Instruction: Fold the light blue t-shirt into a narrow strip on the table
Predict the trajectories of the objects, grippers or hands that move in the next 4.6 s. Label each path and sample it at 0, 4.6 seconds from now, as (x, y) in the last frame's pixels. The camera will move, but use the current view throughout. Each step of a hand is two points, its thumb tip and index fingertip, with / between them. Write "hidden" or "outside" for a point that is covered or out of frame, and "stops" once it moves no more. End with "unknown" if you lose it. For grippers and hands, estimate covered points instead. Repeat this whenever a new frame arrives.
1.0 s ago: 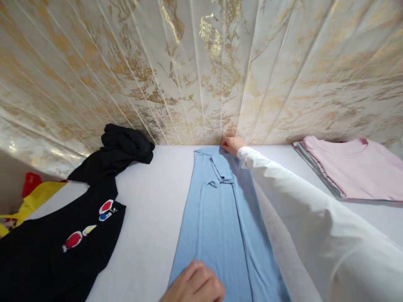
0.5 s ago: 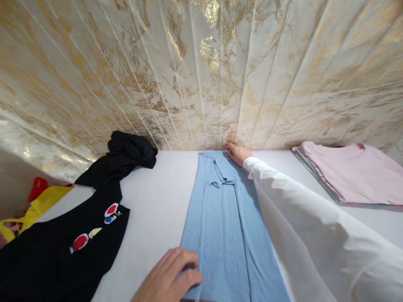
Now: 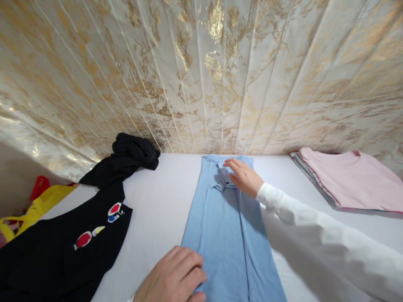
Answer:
light blue t-shirt: (228, 226) (226, 216)
left hand: (209, 285)/(209, 284) (203, 282)/(204, 276)
right hand: (230, 176)/(223, 170) (262, 273)/(248, 271)

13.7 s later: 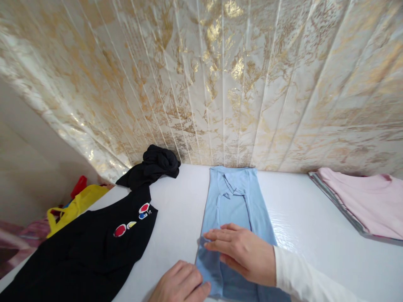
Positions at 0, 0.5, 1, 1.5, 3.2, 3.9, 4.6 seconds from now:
right hand: (222, 256)/(204, 249) (208, 244)/(201, 214) (217, 194)/(213, 184) (206, 188)/(206, 175) (206, 199)/(209, 182) (257, 270)/(246, 234) (257, 262)/(255, 269)

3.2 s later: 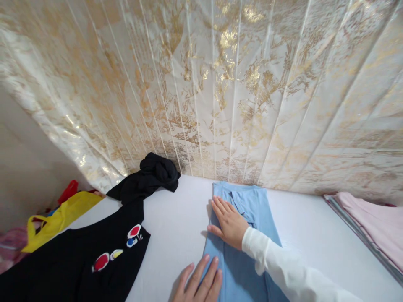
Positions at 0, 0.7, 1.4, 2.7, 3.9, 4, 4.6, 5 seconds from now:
light blue t-shirt: (243, 243) (243, 243) (243, 243) (238, 263) stops
right hand: (207, 223)/(211, 200) outside/(257, 279) outside outside outside outside outside outside

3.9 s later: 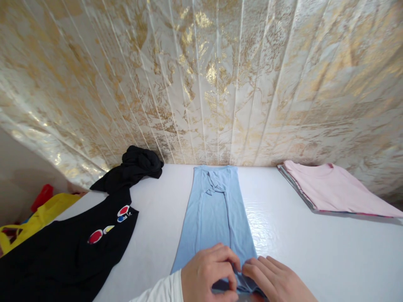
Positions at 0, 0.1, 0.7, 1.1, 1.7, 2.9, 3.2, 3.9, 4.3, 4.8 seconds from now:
left hand: (237, 297)/(233, 295) (237, 293)/(233, 291) (235, 287)/(233, 284) (234, 277)/(233, 284) (236, 284)/(241, 282) (242, 289)/(234, 286) (242, 282)/(234, 282) (237, 285)/(234, 287) (239, 281)/(235, 285) (240, 283)/(239, 284)
right hand: (257, 285)/(246, 284) (255, 284)/(250, 290) (267, 286)/(253, 289) (267, 281)/(257, 286) (262, 284)/(260, 288) (268, 284)/(270, 299) (268, 278)/(274, 296) (265, 283)/(269, 301) (263, 278)/(271, 298) (265, 282)/(259, 292)

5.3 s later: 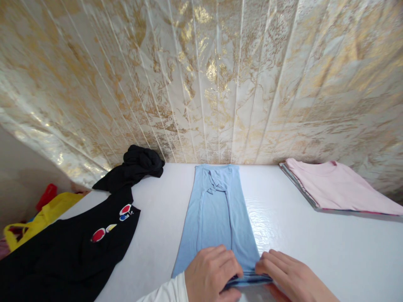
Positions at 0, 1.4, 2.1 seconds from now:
left hand: (240, 297)/(238, 278) (234, 282)/(241, 285) (219, 280)/(217, 285)
right hand: (266, 279)/(260, 287) (266, 286)/outside (236, 247)/(235, 256)

